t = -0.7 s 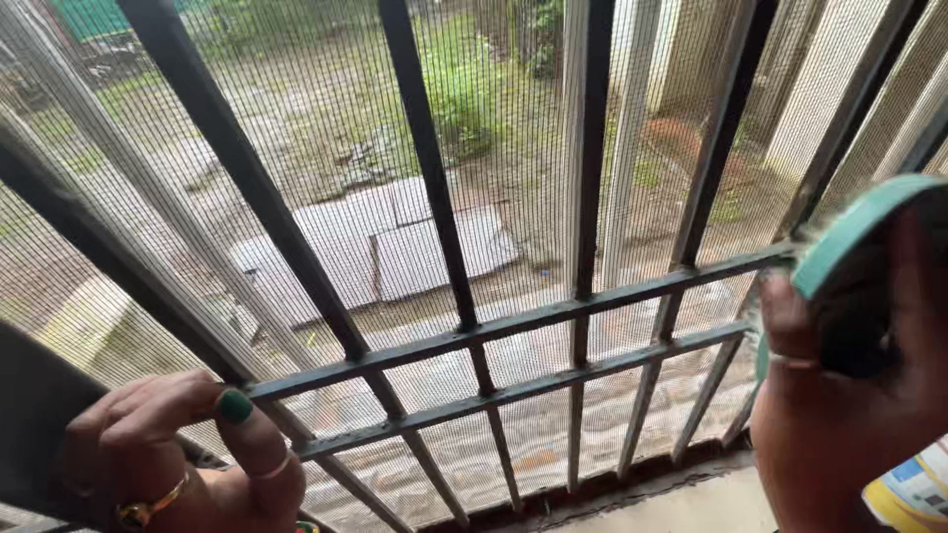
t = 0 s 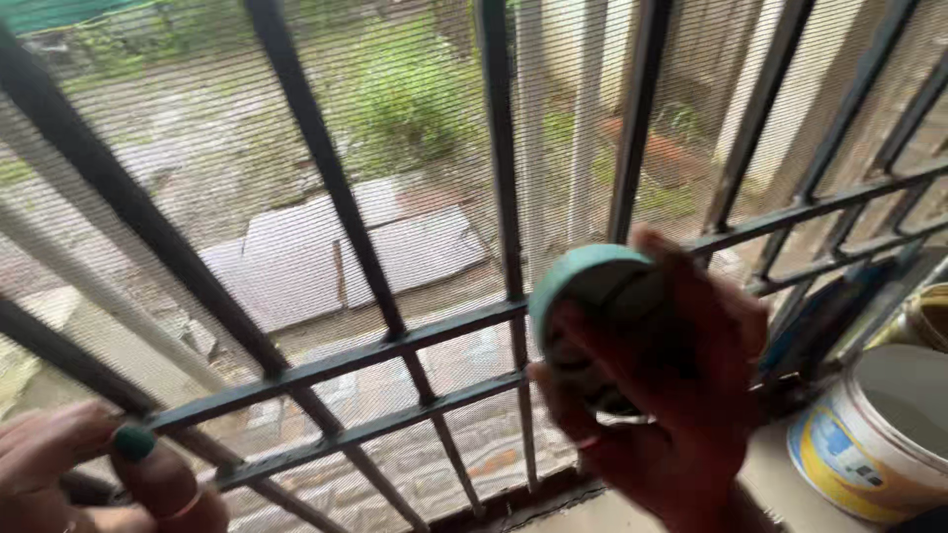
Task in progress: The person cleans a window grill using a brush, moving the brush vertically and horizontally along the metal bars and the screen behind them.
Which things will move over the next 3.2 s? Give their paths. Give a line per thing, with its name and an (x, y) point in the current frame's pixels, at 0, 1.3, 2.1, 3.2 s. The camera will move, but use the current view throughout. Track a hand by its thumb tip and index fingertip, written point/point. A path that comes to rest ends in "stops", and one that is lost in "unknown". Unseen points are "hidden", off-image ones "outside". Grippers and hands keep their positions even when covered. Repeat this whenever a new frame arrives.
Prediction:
teal scrub brush: (597, 318) (667, 344) (657, 356) (457, 492)
left hand: (197, 427)/(131, 389) (261, 429)/(180, 344) (290, 389)/(234, 341) (295, 390)/(233, 323)
right hand: (626, 335)/(653, 300) (742, 361)/(770, 326) (640, 385)/(630, 361) (419, 516)/(415, 505)

